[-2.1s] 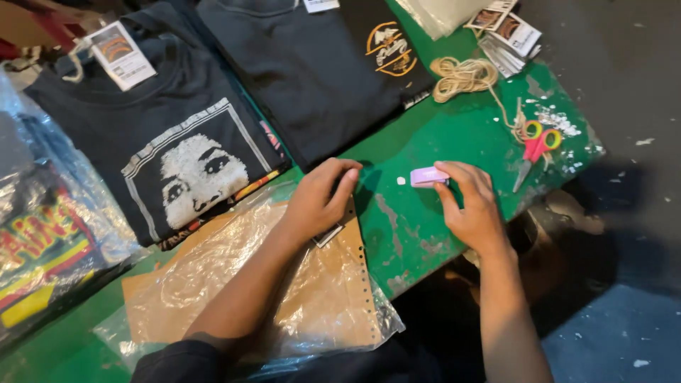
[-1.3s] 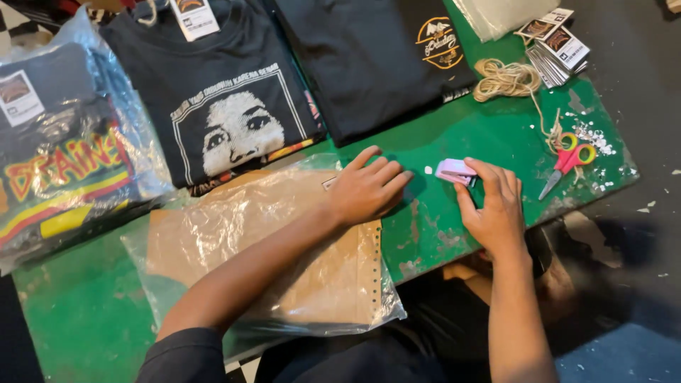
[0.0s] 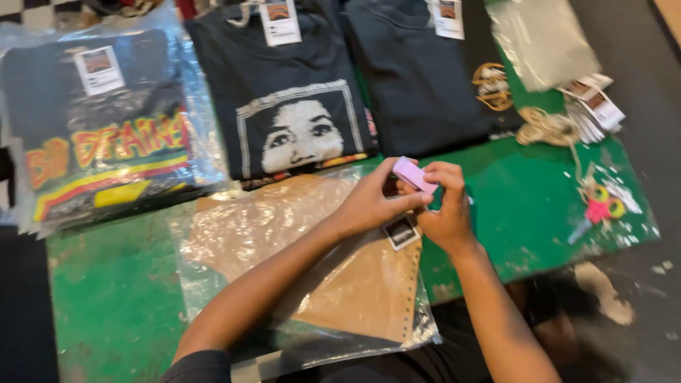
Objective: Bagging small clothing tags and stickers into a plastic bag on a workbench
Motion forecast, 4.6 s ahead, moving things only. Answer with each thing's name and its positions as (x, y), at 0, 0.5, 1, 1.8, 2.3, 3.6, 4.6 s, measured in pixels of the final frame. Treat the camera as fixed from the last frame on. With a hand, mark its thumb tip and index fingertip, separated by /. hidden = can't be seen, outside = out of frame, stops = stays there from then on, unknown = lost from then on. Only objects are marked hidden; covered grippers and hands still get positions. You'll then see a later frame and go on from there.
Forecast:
small pink hole punch: (414, 176) (368, 160) (376, 159) (379, 163) (391, 161) (406, 154) (429, 143)
black and white clothing tag: (401, 231) (401, 231) (401, 231) (401, 231) (401, 231) (401, 231) (413, 208)
left hand: (426, 200)/(417, 162) (378, 181)/(369, 140) (368, 174)/(372, 138) (383, 179)/(381, 144) (376, 169)/(380, 148) (386, 173)/(388, 164) (403, 200)/(402, 187)
right hand: (420, 187)/(430, 178) (381, 174)/(381, 144) (388, 172)/(396, 158) (395, 167)/(400, 159) (398, 170)/(388, 152) (412, 163)/(400, 141) (437, 152)/(421, 130)

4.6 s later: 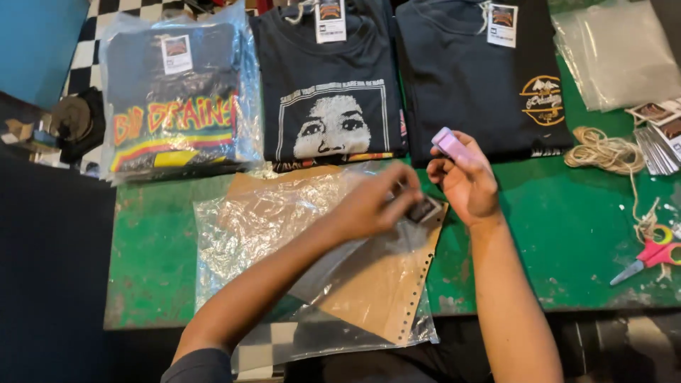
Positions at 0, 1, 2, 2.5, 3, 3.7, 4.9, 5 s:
small pink hole punch: (455, 149) (431, 183) (430, 171) (433, 158) (430, 154) (426, 159) (418, 163) (419, 163)
black and white clothing tag: (421, 209) (399, 164) (382, 160) (380, 158) (385, 159) (389, 160) (384, 163) (384, 163)
left hand: (415, 200)/(416, 187) (391, 144)/(388, 135) (389, 162)/(390, 168) (387, 161)/(386, 163) (389, 160)/(391, 165) (394, 160)/(398, 169) (395, 166)/(394, 176) (394, 165)/(393, 176)
right hand: (461, 158)/(450, 136) (426, 160)/(420, 159) (441, 145)/(427, 148) (446, 162)/(441, 142) (432, 170)/(439, 133) (429, 178)/(435, 140) (419, 182)/(428, 147) (420, 182)/(429, 146)

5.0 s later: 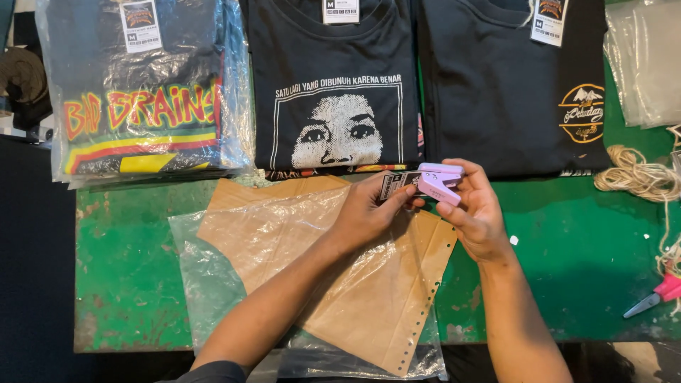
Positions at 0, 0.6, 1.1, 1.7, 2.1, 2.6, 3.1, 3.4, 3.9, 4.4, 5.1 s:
small pink hole punch: (438, 182) (438, 180) (437, 180) (436, 179) (436, 179) (437, 178) (480, 173) (450, 190) (445, 196) (445, 189) (445, 189)
black and white clothing tag: (401, 185) (402, 183) (401, 184) (401, 184) (401, 185) (403, 185) (396, 174) (392, 170) (412, 177) (459, 228) (456, 217)
left hand: (413, 189)/(411, 200) (415, 191)/(413, 202) (414, 189)/(411, 200) (414, 190)/(409, 202) (413, 190)/(407, 203) (413, 192)/(414, 203) (407, 175)/(407, 182) (394, 166)/(404, 181) (407, 185)/(409, 163) (436, 224)/(443, 219) (433, 221)/(442, 212)
right hand: (439, 206)/(450, 161) (440, 206)/(450, 161) (441, 206)/(449, 162) (442, 203)/(449, 161) (447, 196)/(447, 161) (448, 191)/(447, 164) (506, 185)/(480, 146) (439, 204)/(449, 171) (453, 195)/(463, 177) (476, 235)/(478, 236) (639, 226)/outside

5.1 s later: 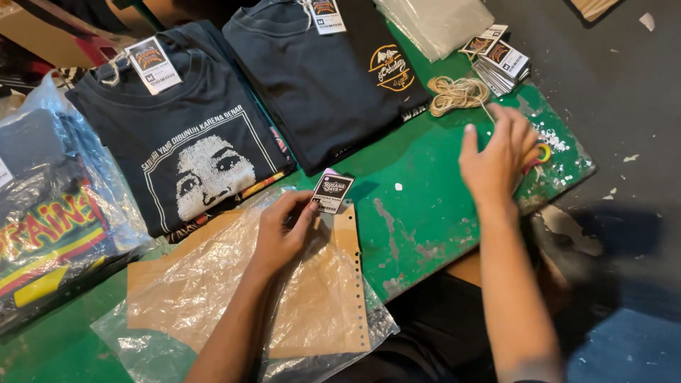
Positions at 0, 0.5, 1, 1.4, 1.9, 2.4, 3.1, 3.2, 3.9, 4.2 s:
black and white clothing tag: (331, 193) (328, 191) (328, 191) (327, 193) (327, 190) (324, 191) (323, 189) (322, 190) (248, 161) (236, 170)
bundle of clothing tags on a string: (499, 61) (499, 61) (499, 61) (484, 46) (504, 45) (486, 138) (398, 201) (397, 201) (397, 203) (421, 181)
left hand: (315, 205)/(318, 194) (314, 204)/(317, 194) (313, 204)/(315, 195) (311, 207)/(315, 198) (310, 204)/(314, 196) (308, 205)/(313, 197) (305, 203)/(308, 194) (303, 205)/(306, 195) (238, 186)/(245, 170) (231, 201)/(233, 187)
right hand: (470, 130)/(491, 108) (423, 184)/(419, 178) (493, 79)/(492, 72) (484, 58)/(481, 53) (536, 23)/(541, 22) (485, 138)/(488, 135) (400, 221)/(415, 156) (399, 220)/(416, 151) (408, 215)/(412, 176) (441, 195)/(437, 169)

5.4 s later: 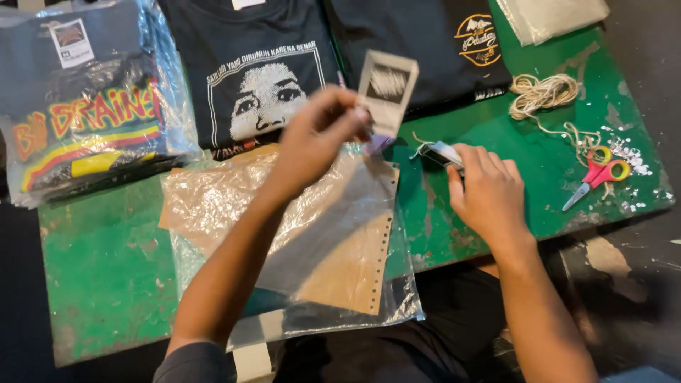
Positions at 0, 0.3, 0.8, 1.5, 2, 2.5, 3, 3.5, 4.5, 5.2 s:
black and white clothing tag: (385, 93) (418, 144) (423, 138) (427, 146) (409, 140) (398, 131) (408, 136) (426, 157) (413, 192) (411, 189)
bundle of clothing tags on a string: (445, 156) (458, 153) (486, 142) (469, 152) (457, 162) (444, 156) (462, 167) (455, 174) (448, 170) (442, 176)
left hand: (364, 115)/(366, 107) (399, 159)/(398, 153) (413, 158)/(398, 122) (418, 163)/(421, 142) (398, 146)/(404, 156) (385, 139)/(396, 137) (394, 148)/(386, 111) (413, 162)/(420, 135) (416, 170)/(427, 155) (421, 164)/(422, 167)
right hand: (451, 174)/(457, 150) (454, 173)/(470, 134) (482, 152)/(504, 135) (467, 161)/(479, 135) (474, 156)/(475, 130) (434, 153)/(444, 140) (471, 156)/(467, 154) (449, 176)/(445, 173) (452, 164)/(450, 165) (426, 172)/(429, 170)

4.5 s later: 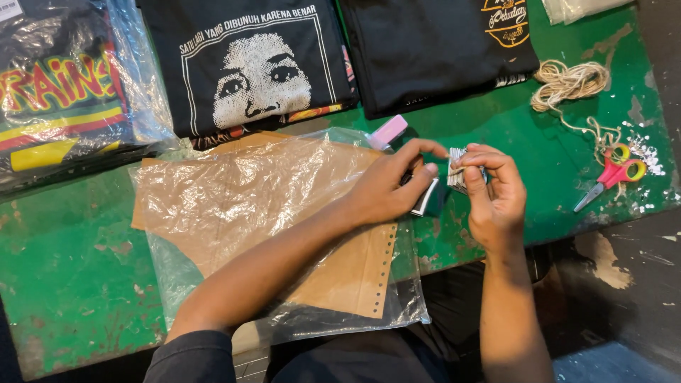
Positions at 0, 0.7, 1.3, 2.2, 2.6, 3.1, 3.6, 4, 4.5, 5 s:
black and white clothing tag: (426, 196) (424, 194) (424, 179) (437, 187) (445, 188) (442, 183) (436, 185) (433, 179) (433, 189) (430, 192)
bundle of clothing tags on a string: (463, 170) (457, 177) (457, 174) (454, 173) (454, 173) (457, 173) (458, 165) (450, 158) (448, 170) (453, 176)
left hand: (430, 172)/(443, 154) (438, 167)/(437, 169) (426, 148)/(436, 143) (430, 167)/(440, 156) (441, 181)/(448, 160) (440, 176)/(443, 160) (431, 161)/(433, 154) (428, 156)/(428, 150) (431, 164)/(434, 155) (437, 172)/(440, 163)
right hand: (470, 166)/(467, 165) (438, 172)/(444, 171) (445, 171)/(449, 170) (441, 171)/(444, 171) (438, 173)/(447, 171) (439, 173)/(448, 172) (446, 172)/(443, 168) (457, 171)/(454, 169) (452, 175)/(452, 172) (446, 181)/(444, 172)

